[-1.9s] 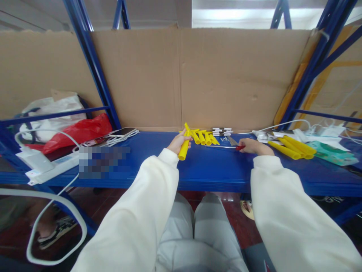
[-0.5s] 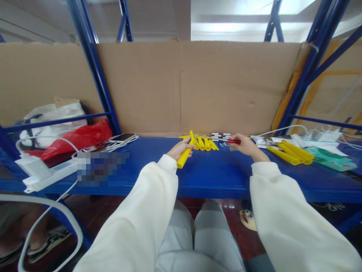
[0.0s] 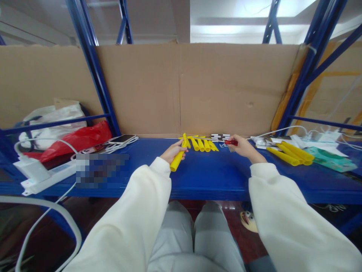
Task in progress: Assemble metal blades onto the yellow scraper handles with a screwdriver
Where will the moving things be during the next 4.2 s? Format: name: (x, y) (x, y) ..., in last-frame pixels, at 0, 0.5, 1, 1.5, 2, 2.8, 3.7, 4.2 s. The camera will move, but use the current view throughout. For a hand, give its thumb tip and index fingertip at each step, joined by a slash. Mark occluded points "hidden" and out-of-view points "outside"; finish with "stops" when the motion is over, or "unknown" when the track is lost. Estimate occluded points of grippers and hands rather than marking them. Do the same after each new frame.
red-handled screwdriver: (225, 142) (222, 145) (222, 145) (222, 144) (222, 145) (222, 148) stops
right hand: (228, 145)/(228, 142) (225, 147)/(225, 145) (225, 147)/(225, 144) (226, 147)/(225, 145) (226, 147)/(225, 144) (223, 150)/(225, 149) (221, 150)/(223, 153) (221, 152)/(225, 152)

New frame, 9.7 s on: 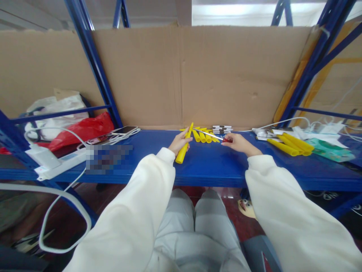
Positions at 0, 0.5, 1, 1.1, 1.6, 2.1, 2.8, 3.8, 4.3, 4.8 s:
yellow scraper handle: (183, 150) (183, 151) (187, 150) (187, 150) (188, 149) (194, 148) (192, 147) stops
left hand: (193, 139)/(189, 126) (190, 143)/(189, 134) (193, 145)/(187, 134) (193, 144)/(188, 134) (192, 143)/(190, 139) (193, 141)/(193, 139) (191, 137)/(193, 136) (190, 133)/(195, 133) (181, 133)/(186, 132) (189, 138)/(194, 137)
right hand: (219, 143)/(225, 143) (223, 144)/(227, 144) (224, 147)/(227, 146) (223, 147)/(226, 147) (222, 148)/(225, 147) (220, 147)/(221, 147) (220, 148)/(220, 146) (223, 136)/(225, 138) (233, 133)/(234, 133) (220, 126)/(225, 124)

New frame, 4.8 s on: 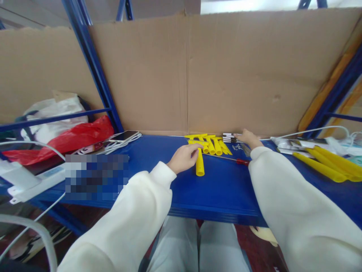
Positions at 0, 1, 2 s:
black and white blade pack: (232, 135) (229, 124) (209, 135)
left hand: (197, 151)/(204, 149) (196, 144)/(201, 141) (199, 141)/(194, 137)
right hand: (233, 134)/(238, 132) (237, 121)/(237, 119) (220, 137)/(221, 133)

